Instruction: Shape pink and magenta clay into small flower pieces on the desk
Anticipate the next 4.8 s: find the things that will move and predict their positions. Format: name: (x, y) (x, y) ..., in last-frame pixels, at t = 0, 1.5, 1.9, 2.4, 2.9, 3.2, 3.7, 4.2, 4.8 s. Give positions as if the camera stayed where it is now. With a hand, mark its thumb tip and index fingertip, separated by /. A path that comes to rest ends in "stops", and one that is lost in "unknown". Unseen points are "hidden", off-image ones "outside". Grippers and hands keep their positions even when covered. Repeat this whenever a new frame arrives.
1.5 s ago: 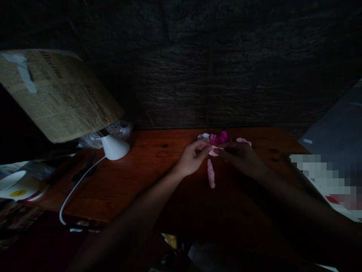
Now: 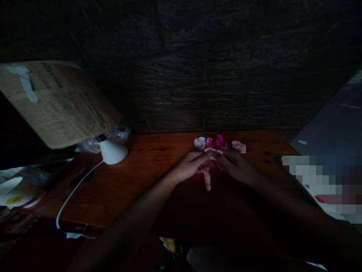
flat light pink clay petal: (212, 151) (207, 148) (208, 152) (209, 160) (209, 160) (210, 158) (209, 155) stops
left hand: (213, 151)/(211, 166) (213, 152)/(209, 161) (213, 156)/(203, 168) (210, 152)/(206, 166) (212, 151)/(207, 166) (210, 147)/(207, 161) (208, 147)/(207, 161) (211, 151)/(213, 161) (210, 149)/(203, 165)

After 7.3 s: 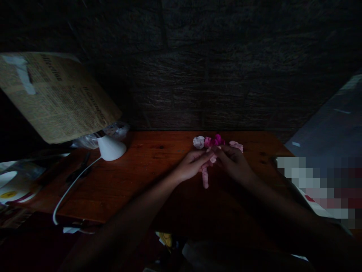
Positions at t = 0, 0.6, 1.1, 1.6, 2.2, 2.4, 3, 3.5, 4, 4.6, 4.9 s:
flat light pink clay petal: (214, 156) (210, 153) (209, 152) (209, 153) (209, 155) (211, 155) (221, 143) (222, 141) (218, 140) (212, 145) (212, 145)
light pink clay roll: (205, 176) (205, 176) (205, 176) (205, 176) (205, 176) (205, 176) (205, 176) (207, 158) (204, 152) stops
left hand: (212, 153)/(213, 163) (214, 156)/(213, 163) (206, 146)/(208, 159) (206, 149)/(202, 159) (208, 149)/(206, 161) (209, 148)/(208, 161) (211, 162)/(203, 164) (211, 153)/(210, 149) (209, 149)/(210, 145) (210, 152)/(209, 146) (209, 152)/(209, 146)
right hand: (210, 149)/(210, 158) (211, 147)/(213, 155) (208, 152)/(208, 158) (205, 160)/(207, 164) (204, 160)/(205, 169) (204, 161)/(206, 168) (214, 148)/(213, 151) (217, 144)/(216, 145) (217, 146)/(215, 141) (214, 148)/(211, 146) (214, 148)/(211, 145)

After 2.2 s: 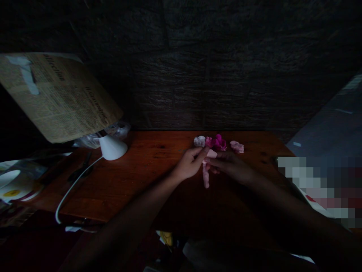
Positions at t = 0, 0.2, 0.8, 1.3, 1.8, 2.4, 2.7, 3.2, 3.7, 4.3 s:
flat light pink clay petal: (210, 155) (212, 154) (222, 143) (223, 141) (219, 140) (213, 145) (213, 145) (212, 143) (212, 144) (215, 146)
light pink clay roll: (206, 175) (206, 175) (206, 175) (208, 157) (205, 152) (205, 152) (205, 152) (201, 153) (202, 156) (204, 158)
left hand: (209, 149)/(207, 161) (210, 148)/(209, 161) (212, 162)/(204, 164) (212, 152)/(210, 149) (210, 149)/(211, 145) (211, 152)/(210, 146) (210, 152)/(210, 145) (207, 147)/(208, 144) (210, 149)/(211, 146) (211, 151)/(212, 147)
right hand: (205, 160)/(206, 168) (205, 160)/(207, 168) (215, 148)/(214, 151) (218, 143)/(217, 145) (218, 145)/(216, 141) (215, 147)/(212, 146) (215, 147)/(212, 145) (212, 153)/(210, 141) (210, 153)/(207, 147) (211, 153)/(210, 149)

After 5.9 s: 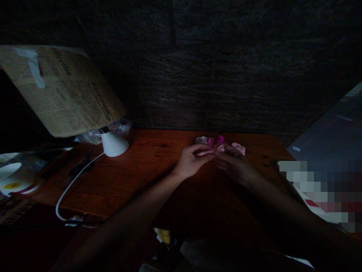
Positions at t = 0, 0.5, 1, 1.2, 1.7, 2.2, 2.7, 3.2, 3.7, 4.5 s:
light pink clay roll: (207, 153) (207, 154) (207, 154) (206, 154) (206, 153) (205, 153) (205, 161) (206, 159) (207, 155) (207, 153)

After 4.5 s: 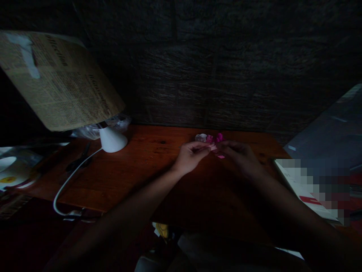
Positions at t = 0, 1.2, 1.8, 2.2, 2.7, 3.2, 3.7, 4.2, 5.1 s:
flat light pink clay petal: (213, 147) (216, 148) (212, 147) (215, 146) (216, 146) (217, 149) (216, 150) (219, 154) (218, 155)
left hand: (213, 149)/(213, 147) (216, 151)/(216, 148) (213, 145)/(214, 146) (217, 152)/(214, 147) (216, 152)/(215, 146) (217, 152)/(217, 147) (215, 152)/(216, 148) (218, 161)/(217, 153) (216, 158)/(215, 152)
right hand: (216, 147)/(213, 147) (215, 147)/(215, 149) (215, 150)/(212, 147) (217, 148)/(218, 146) (217, 152)/(217, 141) (221, 148)/(216, 146) (221, 151)/(216, 146) (221, 154)/(216, 154) (220, 155)/(214, 154)

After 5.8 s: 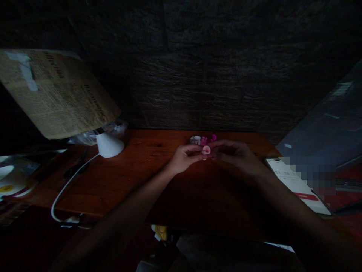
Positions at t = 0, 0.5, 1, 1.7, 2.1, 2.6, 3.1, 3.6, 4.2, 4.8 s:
flat light pink clay petal: (206, 150) (208, 151) (214, 149) (213, 147) (211, 148) (211, 150) (211, 146) (213, 145) (208, 143) (208, 145)
light pink clay roll: (204, 152) (203, 153) (207, 151) (199, 159) (200, 160) (199, 160) (197, 161) (199, 161) (199, 158) (199, 161)
left hand: (208, 158)/(207, 152) (206, 158)/(205, 154) (207, 155)/(207, 151) (207, 150)/(211, 153) (206, 149)/(211, 155) (208, 151)/(209, 157) (207, 151)/(207, 156) (210, 150)/(207, 154) (206, 146)/(208, 149) (209, 150)/(209, 153)
right hand: (212, 156)/(206, 148) (205, 159)/(202, 152) (208, 156)/(207, 150) (208, 151)/(210, 154) (207, 148)/(210, 156) (206, 148)/(207, 154) (207, 149)/(207, 152) (208, 146)/(205, 151) stops

